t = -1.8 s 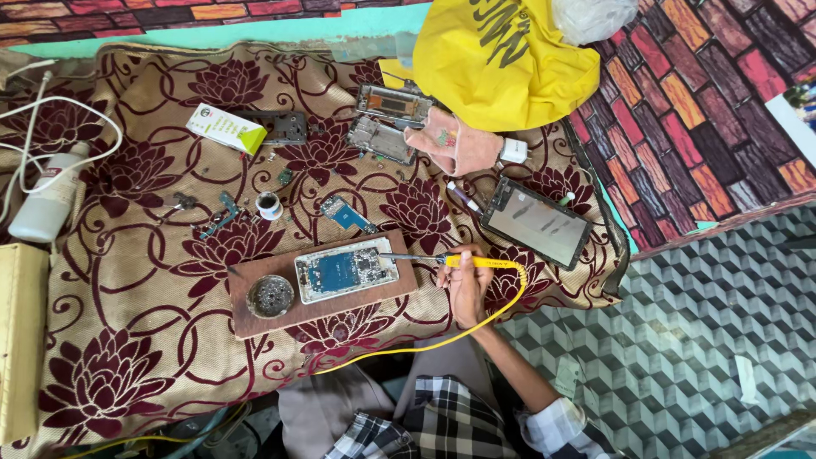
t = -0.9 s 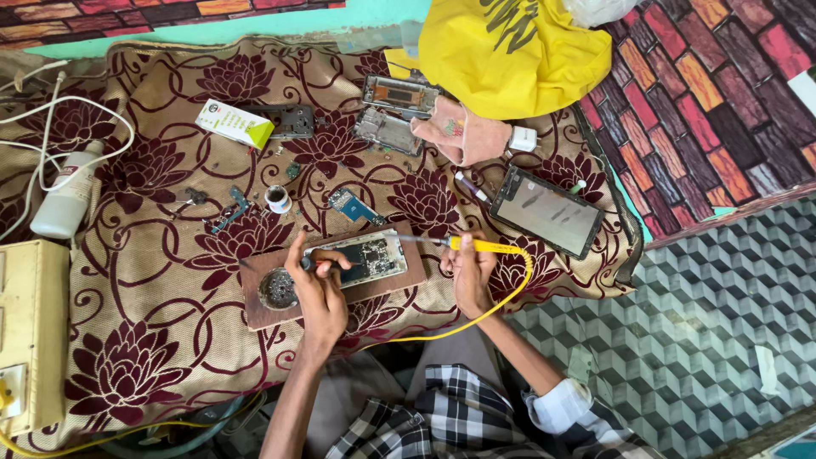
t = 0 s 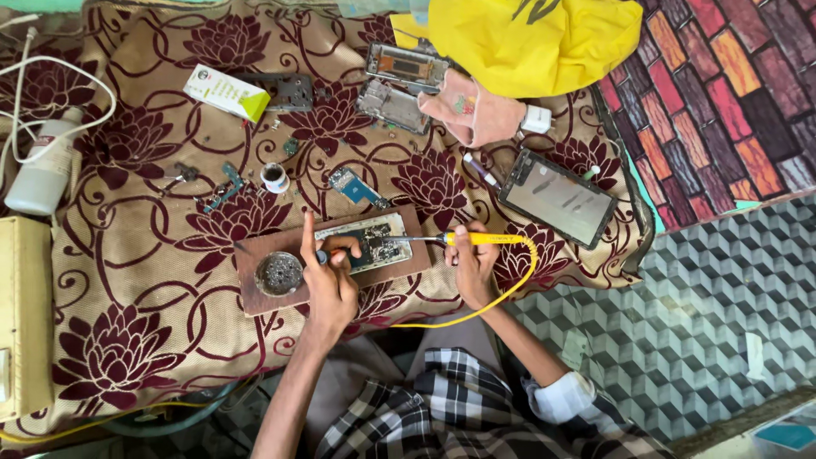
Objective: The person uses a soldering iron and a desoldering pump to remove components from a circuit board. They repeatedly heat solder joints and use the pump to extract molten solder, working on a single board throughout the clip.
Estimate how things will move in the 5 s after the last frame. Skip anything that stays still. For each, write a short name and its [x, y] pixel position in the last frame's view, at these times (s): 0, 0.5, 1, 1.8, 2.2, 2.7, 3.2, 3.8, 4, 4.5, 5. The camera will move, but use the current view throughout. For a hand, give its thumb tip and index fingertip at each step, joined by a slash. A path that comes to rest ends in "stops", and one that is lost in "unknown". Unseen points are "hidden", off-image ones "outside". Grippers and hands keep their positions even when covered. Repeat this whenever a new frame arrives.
yellow soldering iron: [456, 238] [455, 233] [445, 225] [429, 196] [438, 198] [447, 206] [461, 223] [456, 235] [455, 236] [450, 235] [451, 226]
slim tool with round blue-grey cap: [320, 256] [329, 273] [324, 275] [325, 272] [327, 274] [326, 273] [333, 279] [334, 277] [334, 276] [352, 279] [348, 274]
left hand: [332, 259]/[306, 217] [341, 278]/[308, 233] [337, 282]/[296, 232] [337, 279]/[305, 228] [335, 278]/[308, 229] [337, 282]/[311, 231] [339, 284]/[320, 237] [340, 274]/[344, 241] [340, 276]/[352, 248] [351, 268]/[360, 248] [353, 265]/[361, 248]
right hand: [461, 233]/[456, 247] [460, 224]/[451, 237] [441, 215]/[440, 232] [403, 194]/[421, 213] [410, 198]/[424, 220] [431, 200]/[432, 221] [466, 209]/[461, 226] [460, 222]/[453, 240] [459, 224]/[454, 243] [449, 224]/[445, 245] [453, 216]/[451, 236]

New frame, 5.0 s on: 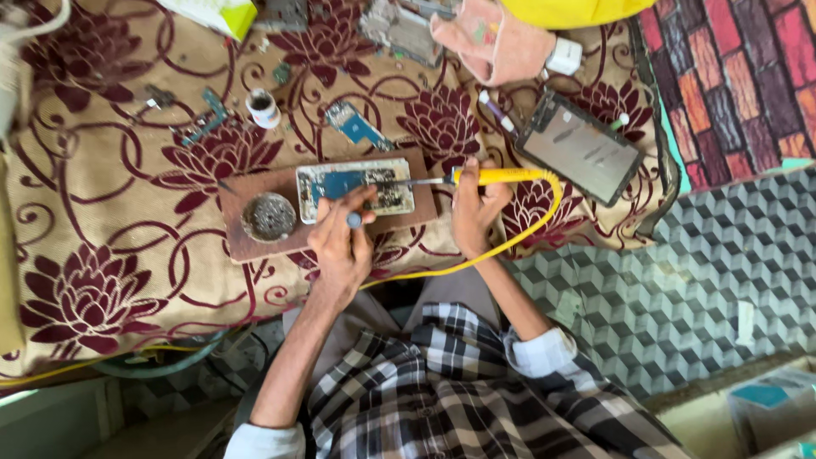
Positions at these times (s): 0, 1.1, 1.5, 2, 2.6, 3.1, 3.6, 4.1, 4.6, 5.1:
yellow soldering iron: [465, 176] [460, 203] [461, 198] [471, 195] [470, 194] [462, 188] [460, 178] [473, 187] [467, 198] [467, 203]
right hand: [469, 165]/[465, 186] [457, 191]/[458, 210] [458, 184]/[459, 205] [476, 182]/[472, 185] [480, 180]/[478, 194] [460, 173]/[463, 192] [457, 163]/[461, 180] [479, 172]/[474, 186] [470, 183]/[470, 201] [467, 188]/[468, 205]

